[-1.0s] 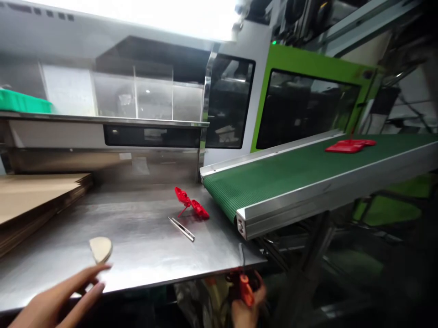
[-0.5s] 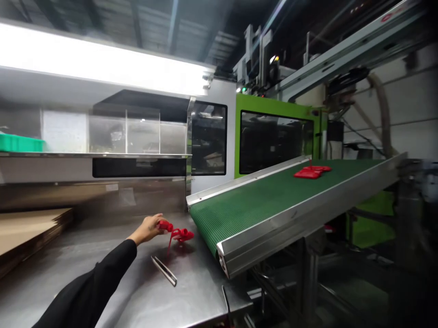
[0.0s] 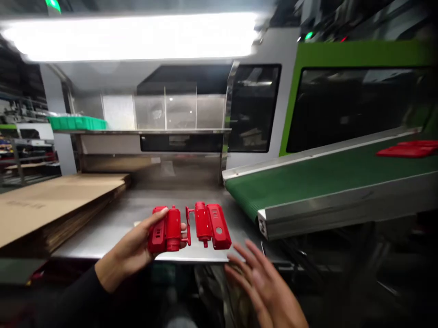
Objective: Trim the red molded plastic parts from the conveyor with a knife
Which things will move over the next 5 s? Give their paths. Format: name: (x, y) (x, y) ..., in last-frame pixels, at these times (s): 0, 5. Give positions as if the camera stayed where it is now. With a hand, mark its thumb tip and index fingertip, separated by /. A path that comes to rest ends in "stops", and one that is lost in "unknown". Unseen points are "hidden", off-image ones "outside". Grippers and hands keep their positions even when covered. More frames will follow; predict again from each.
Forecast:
red molded plastic part: (212, 224) (190, 231)

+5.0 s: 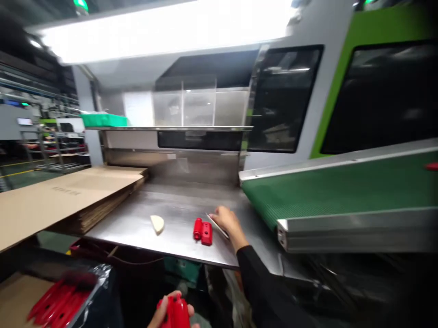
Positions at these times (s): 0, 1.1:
right hand: (212, 214)/(216, 213) outside/(153, 303)

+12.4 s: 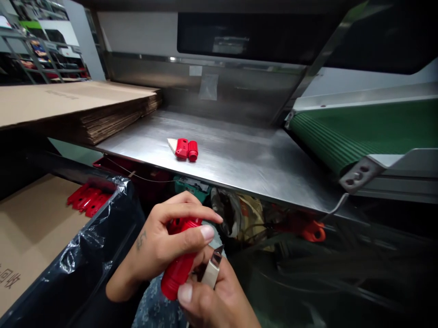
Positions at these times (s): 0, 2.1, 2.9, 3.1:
red molded plastic part: (180, 260) hidden (142, 221) (139, 221)
slim metal knife: (211, 271) (224, 143) (230, 150) (230, 150)
cream half-round pad: (172, 145) (172, 145) (185, 146) (178, 142)
right hand: (184, 288)/(187, 279) (233, 149)/(230, 142) (182, 148)/(189, 144) (177, 142)/(184, 138)

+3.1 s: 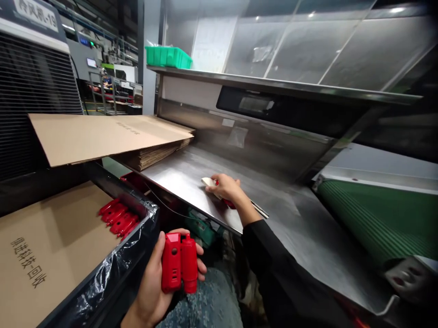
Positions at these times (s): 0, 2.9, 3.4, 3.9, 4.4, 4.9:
red molded plastic part: (179, 262) (195, 181) stops
red molded plastic part: (229, 201) (236, 194) (277, 294) (230, 303) (232, 318) (210, 259)
cream half-round pad: (208, 183) hidden (306, 327) (259, 279) (264, 292) (251, 299)
left hand: (166, 233)/(191, 234) (248, 198)/(238, 185) outside/(262, 232) (223, 261)/(244, 262) (225, 266)/(246, 263) (199, 227)/(216, 224)

